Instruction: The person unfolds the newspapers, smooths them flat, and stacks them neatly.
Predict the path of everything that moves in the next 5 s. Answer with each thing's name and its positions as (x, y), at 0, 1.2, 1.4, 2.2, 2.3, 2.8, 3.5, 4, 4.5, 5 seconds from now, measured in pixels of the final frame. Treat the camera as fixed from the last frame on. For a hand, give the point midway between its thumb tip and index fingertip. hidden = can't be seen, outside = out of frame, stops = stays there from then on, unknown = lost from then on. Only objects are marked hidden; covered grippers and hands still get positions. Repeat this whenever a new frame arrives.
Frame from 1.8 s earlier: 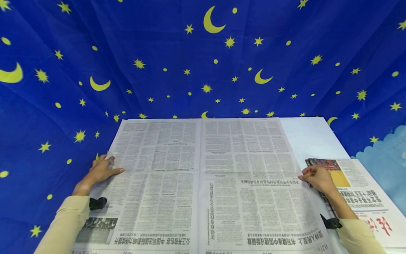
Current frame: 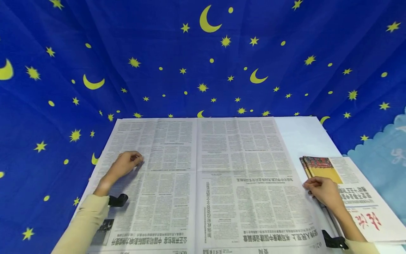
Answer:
newspaper with red masthead and yellow photo: (350, 196) (350, 196) (351, 194) (325, 196) (316, 194) (290, 192) (279, 194) (266, 193) (253, 192) (242, 193)
left hand: (141, 159) (243, 163) (251, 164) (258, 170) (257, 170) (256, 160) (248, 159) (240, 157) (228, 155) (219, 155)
right hand: (306, 185) (327, 199) (328, 200) (301, 204) (294, 203) (269, 203) (253, 209) (252, 208) (269, 200) (270, 187)

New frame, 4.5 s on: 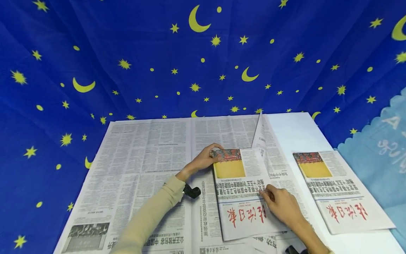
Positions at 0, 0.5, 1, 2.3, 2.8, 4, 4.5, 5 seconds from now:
newspaper with red masthead and yellow photo: (246, 189) (236, 190) (232, 191) (219, 197) stops
left hand: (222, 154) (212, 154) (207, 155) (199, 161) (199, 166) (206, 162) (214, 163) (197, 163)
right hand: (262, 196) (264, 183) (259, 186) (243, 188) (244, 187) (237, 193) stops

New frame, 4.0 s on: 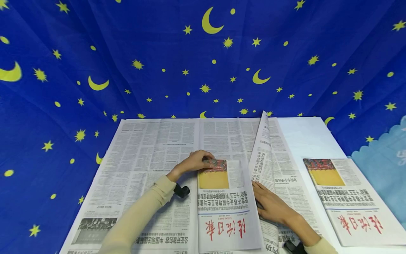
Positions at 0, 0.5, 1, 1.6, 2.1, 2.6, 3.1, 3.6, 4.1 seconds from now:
newspaper with red masthead and yellow photo: (226, 201) (228, 202) (226, 201) (216, 202) (212, 203) (198, 205) (197, 205) (202, 206) (204, 205)
left hand: (214, 164) (222, 165) (205, 164) (186, 171) (180, 174) (167, 177) (156, 177) (152, 175) (152, 176)

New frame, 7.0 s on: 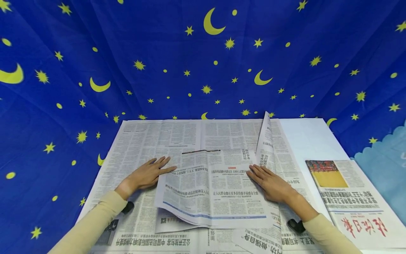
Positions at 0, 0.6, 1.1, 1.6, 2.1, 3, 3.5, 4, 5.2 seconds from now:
newspaper with red masthead and yellow photo: (209, 187) (208, 188) (210, 187) (212, 184) (211, 182) (212, 169) (212, 171) (211, 174) (212, 178)
left hand: (168, 171) (166, 167) (165, 167) (164, 165) (158, 159) (167, 153) (166, 158) (166, 162) (162, 165)
right hand: (251, 179) (249, 182) (247, 175) (253, 169) (258, 152) (253, 152) (254, 154) (253, 156) (254, 173)

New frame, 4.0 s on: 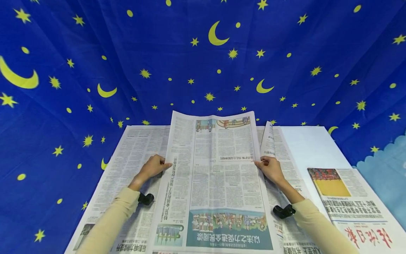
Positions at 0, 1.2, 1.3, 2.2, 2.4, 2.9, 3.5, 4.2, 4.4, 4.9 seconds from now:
left hand: (169, 167) (165, 170) (165, 170) (216, 163) (226, 161) (245, 162) (250, 160) stops
right hand: (256, 162) (257, 179) (257, 180) (256, 182) (255, 183) stops

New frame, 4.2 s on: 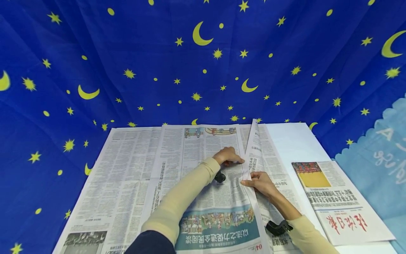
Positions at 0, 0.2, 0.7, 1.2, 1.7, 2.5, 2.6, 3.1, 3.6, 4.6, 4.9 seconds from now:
left hand: (237, 161) (236, 161) (238, 160) (240, 160) (239, 159) (218, 149) (210, 148) (162, 151) (141, 165) (142, 176) (134, 179)

